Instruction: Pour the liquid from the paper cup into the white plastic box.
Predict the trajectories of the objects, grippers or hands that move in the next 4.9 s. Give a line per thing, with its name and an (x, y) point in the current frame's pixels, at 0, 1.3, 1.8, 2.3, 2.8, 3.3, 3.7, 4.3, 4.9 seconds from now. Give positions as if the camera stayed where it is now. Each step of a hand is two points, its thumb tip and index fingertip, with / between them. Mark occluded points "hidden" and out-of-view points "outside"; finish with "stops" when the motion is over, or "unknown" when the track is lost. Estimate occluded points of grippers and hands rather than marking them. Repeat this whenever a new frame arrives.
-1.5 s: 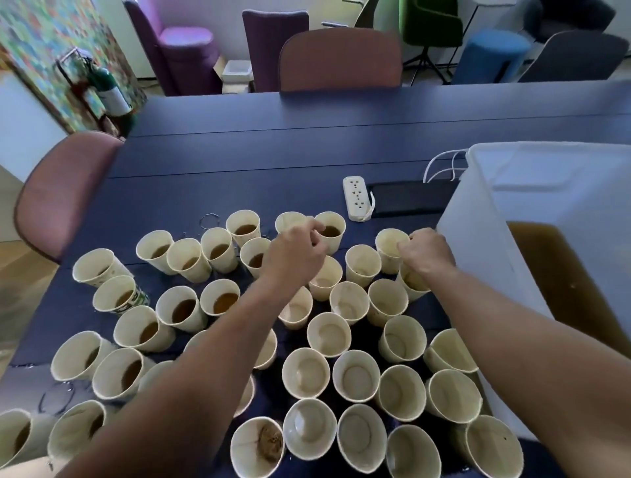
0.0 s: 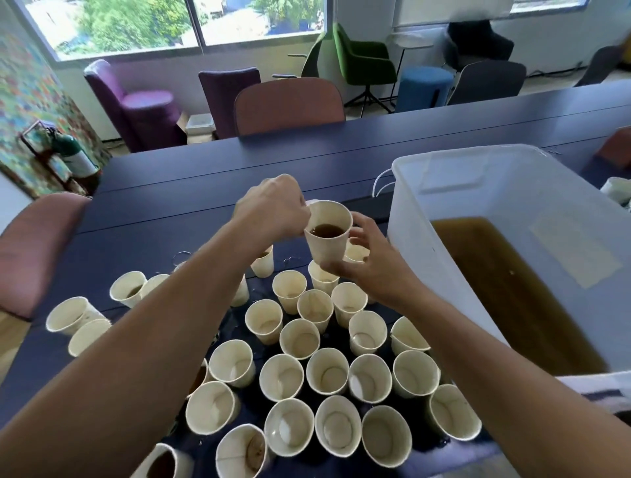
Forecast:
white paper cup: (327, 232) (524, 247) (519, 252) (515, 256) (513, 257) (508, 262) (502, 266) (507, 269) (504, 293)
left hand: (297, 210)/(303, 221) (497, 319)/(463, 258) (498, 318)/(463, 257) (497, 319)/(463, 259) stops
right hand: (319, 264)/(342, 214) (507, 272)/(533, 232) (510, 274)/(531, 240) (515, 276)/(527, 243) (516, 276)/(524, 242) (519, 278)/(519, 245) (510, 280)/(511, 246) (535, 288)/(518, 246) (529, 306)/(504, 264)

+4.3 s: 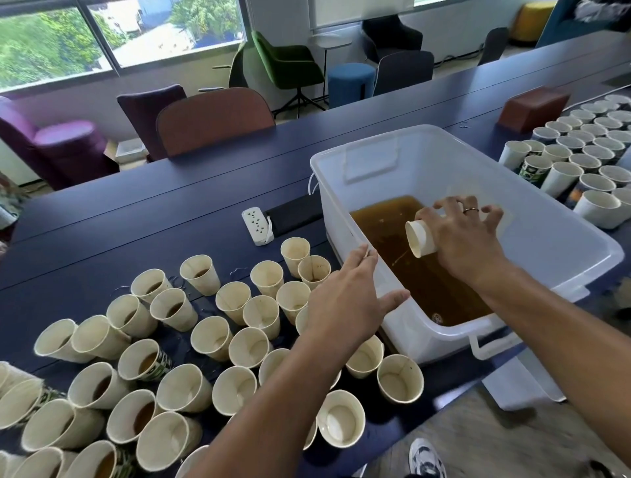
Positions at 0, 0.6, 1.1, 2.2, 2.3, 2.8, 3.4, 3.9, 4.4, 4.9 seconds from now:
white paper cup: (421, 239) (423, 260) (351, 209) (224, 249) (230, 255) (242, 266) stops
white paper cup: (200, 274) (200, 274) (200, 274) (200, 274) (200, 274) (200, 274) (201, 272) (193, 252) (228, 231) (325, 205)
left hand: (408, 288)/(375, 239) (409, 287)/(376, 241) (312, 221)/(313, 222) (177, 320)/(183, 319) (178, 324)/(183, 321) (177, 278)/(180, 274) (172, 274)/(170, 274) (164, 249)/(157, 250) (189, 220)/(184, 244) (267, 191)/(271, 221)
right hand: (447, 251)/(426, 217) (445, 268)/(419, 235) (341, 242)/(355, 183) (232, 233)/(234, 235) (240, 238)/(240, 243) (247, 250)/(250, 249) (246, 263)/(243, 248) (245, 261)/(236, 247) (202, 266)/(223, 224) (291, 242)/(314, 191)

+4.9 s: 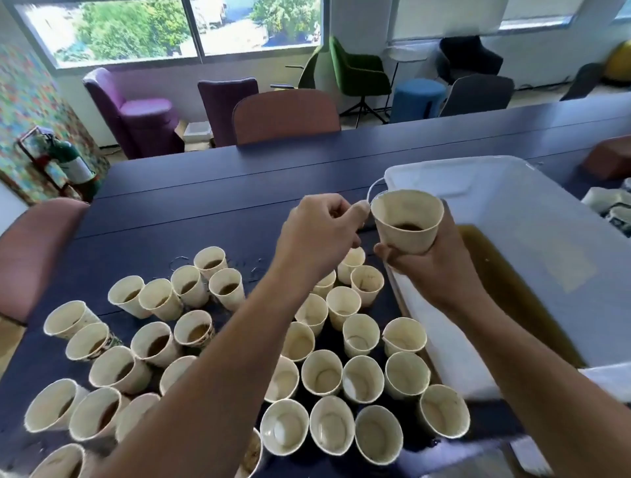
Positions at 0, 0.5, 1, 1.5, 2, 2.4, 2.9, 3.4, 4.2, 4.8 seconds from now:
white paper cup: (406, 221) (491, 234) (492, 245) (484, 250) (479, 258) (478, 261) (472, 273) (481, 262) (384, 236) (247, 302)
left hand: (364, 199)/(360, 228) (470, 301)/(448, 262) (476, 318)/(443, 262) (477, 319)/(446, 263) (476, 321)/(445, 265) (476, 320)/(446, 265) (476, 320)/(447, 265) (477, 320)/(447, 265) (393, 286)/(349, 234) (265, 334)/(224, 305)
right hand: (373, 251)/(403, 206) (475, 261)/(500, 225) (485, 266)/(506, 236) (479, 272)/(506, 242) (481, 280)/(500, 249) (484, 282)/(498, 250) (480, 289)/(481, 256) (492, 280)/(494, 252) (372, 248)/(395, 208) (248, 275)/(243, 279)

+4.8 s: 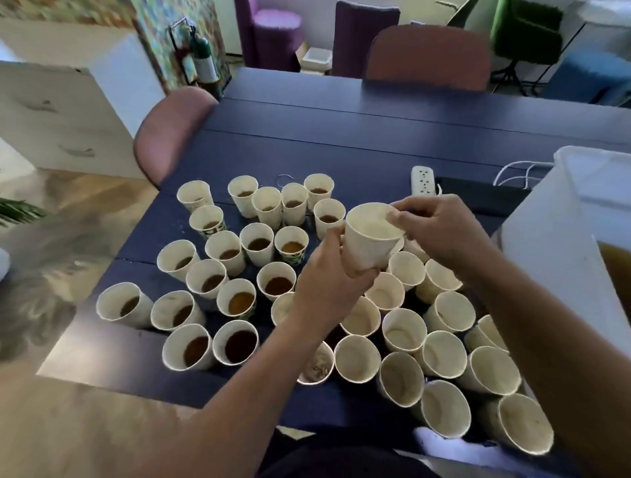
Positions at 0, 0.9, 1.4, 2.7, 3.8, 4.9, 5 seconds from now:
white paper cup: (372, 235) (362, 220) stops
white paper cup: (329, 217) (329, 217) (333, 218) (409, 201) outside outside outside
left hand: (380, 271)/(348, 228) (309, 240)/(307, 230) (322, 209)/(317, 217) (388, 176)/(372, 204) outside outside outside
right hand: (389, 208)/(382, 210) (387, 217)/(382, 221) (412, 211)/(411, 198) (373, 233)/(413, 192) outside outside outside

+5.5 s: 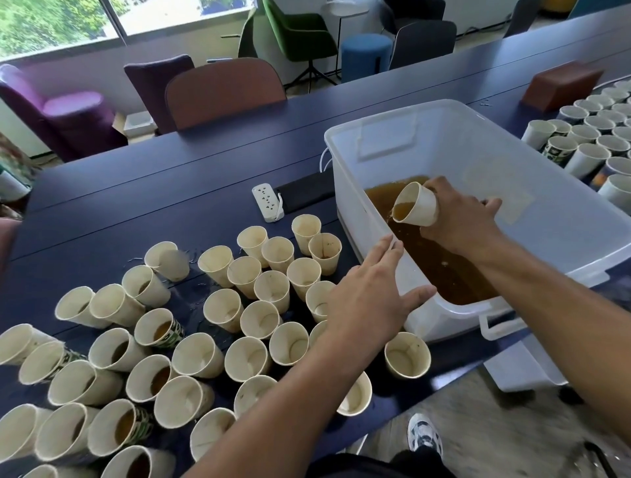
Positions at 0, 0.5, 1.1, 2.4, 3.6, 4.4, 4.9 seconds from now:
white paper cup: (415, 205) (414, 208) (415, 209) (428, 184) (208, 322) (189, 286) (191, 296)
left hand: (435, 283)/(402, 233) (435, 283)/(402, 233) (434, 283)/(401, 233) (427, 284)/(400, 234) (226, 360)/(186, 342) (152, 420)/(143, 407) (153, 399)/(153, 388)
right hand: (422, 226)/(430, 191) (421, 226)/(431, 190) (429, 221)/(426, 186) (434, 209)/(447, 170) (183, 299)/(177, 324) (195, 271)/(197, 280) (201, 274)/(207, 284)

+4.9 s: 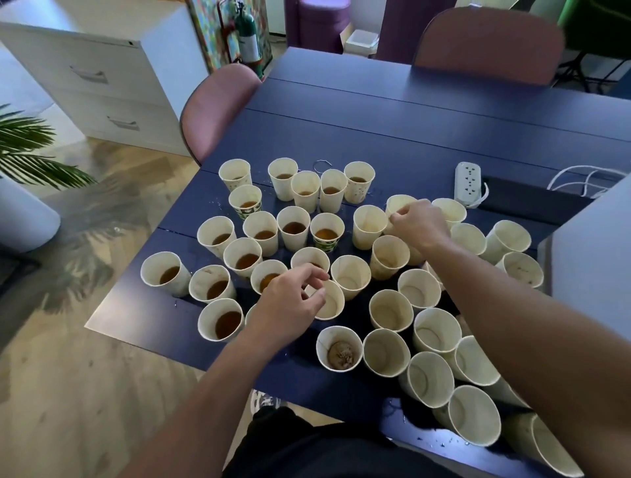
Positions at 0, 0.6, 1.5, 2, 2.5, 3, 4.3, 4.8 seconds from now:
white paper cup: (251, 314) (268, 323) (284, 295) (430, 219) outside outside outside outside
left hand: (325, 287)/(329, 279) (262, 297)/(258, 290) (264, 278)/(264, 287) (426, 196)/(413, 218) outside outside outside outside
right hand: (396, 215)/(394, 227) (333, 276)/(330, 273) (329, 299)/(311, 276) (398, 262)/(441, 201) outside outside outside outside

